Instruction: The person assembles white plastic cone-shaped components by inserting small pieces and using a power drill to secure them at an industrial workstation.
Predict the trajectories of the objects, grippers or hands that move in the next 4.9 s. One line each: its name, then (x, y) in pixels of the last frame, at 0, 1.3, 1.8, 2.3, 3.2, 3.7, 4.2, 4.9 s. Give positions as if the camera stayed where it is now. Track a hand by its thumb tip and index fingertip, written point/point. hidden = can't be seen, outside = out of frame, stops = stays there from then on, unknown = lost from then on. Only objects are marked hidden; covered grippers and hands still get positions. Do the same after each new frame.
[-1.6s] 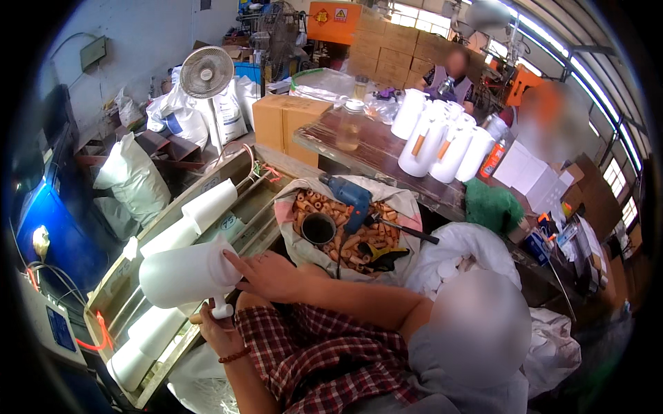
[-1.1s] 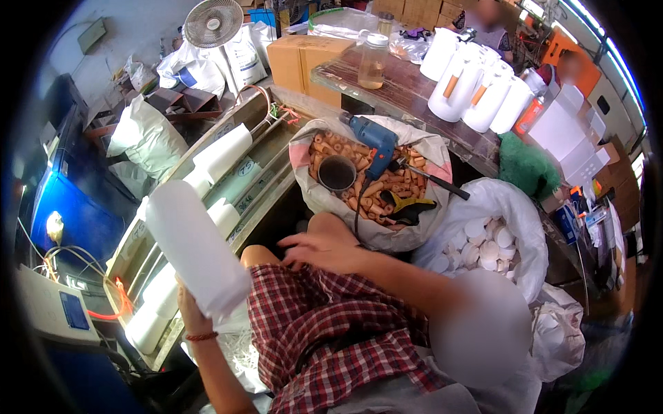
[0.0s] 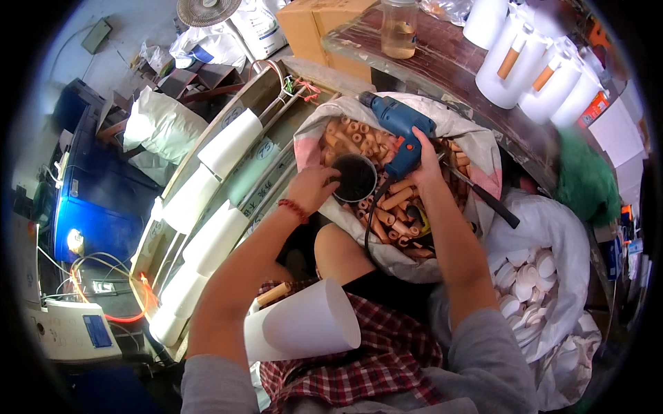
white plastic jug with wooden handle: (302, 323) (302, 323) (302, 323) (302, 323) (294, 322) (272, 337) (268, 341) (274, 346)
blue power drill: (405, 124) (356, 267) (356, 264) (355, 263) (356, 265) (363, 264) (359, 266) (357, 270)
small dark screw: hidden (246, 275) (250, 272) (249, 273) (258, 284) (262, 290) (266, 292) hidden
left hand: (335, 186)/(334, 176) (238, 276)/(237, 270) (242, 273)/(241, 269) (243, 274)/(244, 269) (256, 302)/(245, 288) (236, 316)/(239, 316) (236, 310)/(238, 301) (247, 312)/(246, 303)
right hand: (412, 128)/(398, 134) (394, 272)/(383, 272) (396, 273)/(384, 273) (394, 273)/(383, 273) (382, 273)/(370, 273) (404, 270)/(390, 270) (400, 274)/(387, 268) (399, 278)/(383, 267)

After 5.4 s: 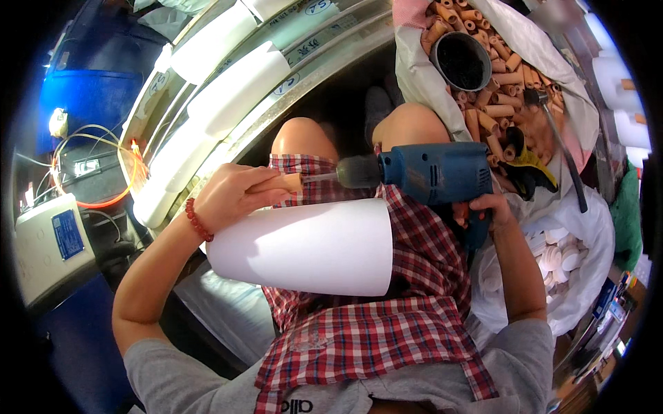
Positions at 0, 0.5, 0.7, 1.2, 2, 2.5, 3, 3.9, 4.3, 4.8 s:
white plastic jug with wooden handle: (302, 246) (302, 259) (302, 270) (329, 312) (286, 246) (396, 382) hidden hidden hidden hidden
blue power drill: (437, 173) (432, 181) (494, 181) (536, 47) (529, 52) stops
left hand: (281, 196)/(278, 178) (273, 212)/(258, 203) (259, 230)/(242, 221) (291, 302)/(263, 289) (376, 241)/(375, 228) (388, 319)/(390, 307) (329, 220)/(322, 236) (323, 184)/(328, 188) (325, 182)/(322, 194) (278, 170)/(284, 175)
right hand: (477, 205)/(457, 189) (468, 219)/(450, 184) (515, 225)/(499, 203) (538, 59)/(525, 55) (295, 270)/(327, 232) (390, 149)/(385, 151) unknown

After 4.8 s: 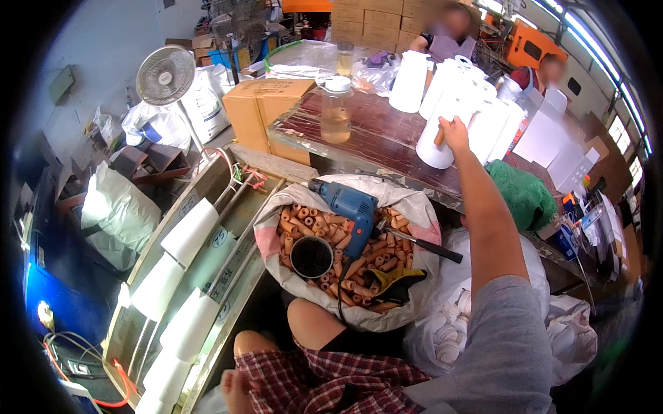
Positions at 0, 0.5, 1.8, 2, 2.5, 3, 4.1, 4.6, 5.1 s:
white plastic jug: hidden hidden outside outside outside outside (199, 265) (230, 242) (230, 250)
yellow and black cloth: (395, 284) (395, 284) (395, 284) (395, 284) (395, 284) (395, 284) (395, 284) (390, 282) (352, 290)
left hand: (237, 374)/(243, 376) outside outside outside outside outside (158, 294)/(173, 290) (209, 253)/(214, 260) (288, 317)/(296, 314)
right hand: (435, 120)/(442, 124) (390, 203)/(390, 199) (261, 333)/(253, 331) (261, 354)/(256, 350) outside outside (350, 310)/(350, 290) (391, 302)/(390, 286) (360, 291)/(354, 282)

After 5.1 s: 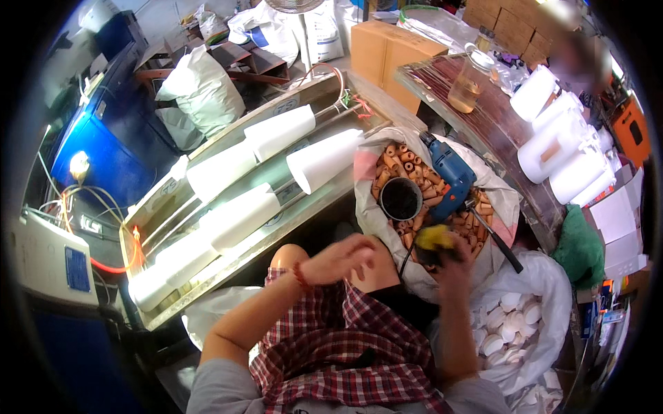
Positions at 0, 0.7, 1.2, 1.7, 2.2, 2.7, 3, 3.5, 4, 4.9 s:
white plastic jug: (240, 215) (240, 215) (229, 218) (215, 189) (226, 194) (204, 209) (215, 225) (230, 234) (281, 318) (298, 316)
yellow and black cloth: (436, 246) (372, 250) (356, 257) (352, 243) (181, 161) (220, 166) (191, 208) (217, 231) (477, 257) (474, 266)
left hand: (365, 245)/(369, 246) (313, 205)/(313, 202) (274, 210)/(270, 208) (231, 180)/(215, 161) (218, 211)/(194, 210) (193, 239)/(172, 230) (214, 252)/(189, 243) (196, 267)/(196, 257) (215, 317)/(231, 308) (244, 309)/(236, 298)
right hand: (442, 251)/(441, 240) (391, 240)/(374, 232) (379, 247)/(369, 240) (374, 226)/(361, 221) (178, 165)/(190, 167) (222, 176)/(214, 157) (188, 214)/(194, 207) (237, 265)/(215, 248) (460, 276)/(460, 261) (423, 245)/(427, 234)

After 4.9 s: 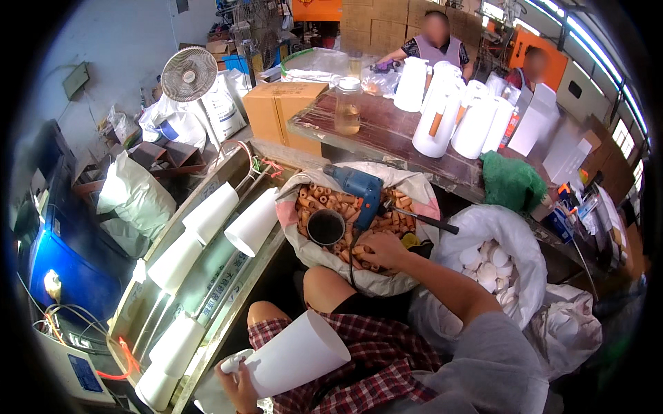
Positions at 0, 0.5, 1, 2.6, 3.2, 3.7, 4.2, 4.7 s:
white plastic jug: (290, 357) (296, 360) (299, 363) (312, 349) (236, 285) (213, 277) (222, 267) (214, 281)
wooden handle piece: (365, 249) hidden hidden (260, 346) (240, 328) (226, 313) (242, 311) (236, 322)
round white plastic lid: hidden hidden hidden hidden hidden (455, 261) (397, 261) (254, 275)
left hand: (241, 365)/(229, 359) (246, 360)/(234, 350) (248, 361)/(234, 353) (257, 358)/(250, 346) (211, 314)/(212, 318) (221, 308)/(227, 300) (233, 301)/(235, 296) (234, 312)/(239, 301)
right hand: (362, 254)/(363, 244) (269, 336)/(272, 325) (255, 357)/(254, 345) (411, 270)/(411, 264) (455, 262)/(473, 247) (455, 262)/(465, 249) (402, 285)/(405, 250) (272, 296)/(250, 248)

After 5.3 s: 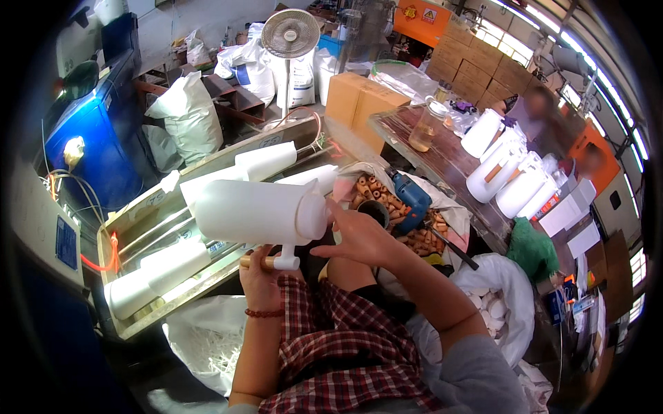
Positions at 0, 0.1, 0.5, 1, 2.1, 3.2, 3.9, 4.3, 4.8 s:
blue power drill: (411, 196) (411, 196) (411, 196) (411, 196) (412, 194) (430, 219) (367, 271) stops
white plastic jug: (258, 212) (252, 212) (252, 214) (249, 216) (308, 322) stops
wooden handle piece: (258, 262) (253, 261) (255, 265) (251, 271) (284, 295) stops
round white plastic lid: (313, 216) (307, 216) (308, 220) (320, 235) hidden hidden hidden hidden hidden
small dark screw: hidden hidden hidden hidden hidden (303, 218) (266, 264) stops
left hand: (259, 250)/(263, 243) (255, 250)/(260, 243) (257, 254)/(262, 248) (253, 262)/(232, 258) (348, 230)/(349, 225) (306, 219)/(304, 219) (261, 264)/(260, 258) stops
right hand: (318, 248)/(326, 202) (321, 255)/(322, 217) (327, 229)/(321, 200) (318, 250)/(312, 263) (406, 217)/(408, 219) (439, 240)/(427, 242) (394, 286)/(380, 289) stops

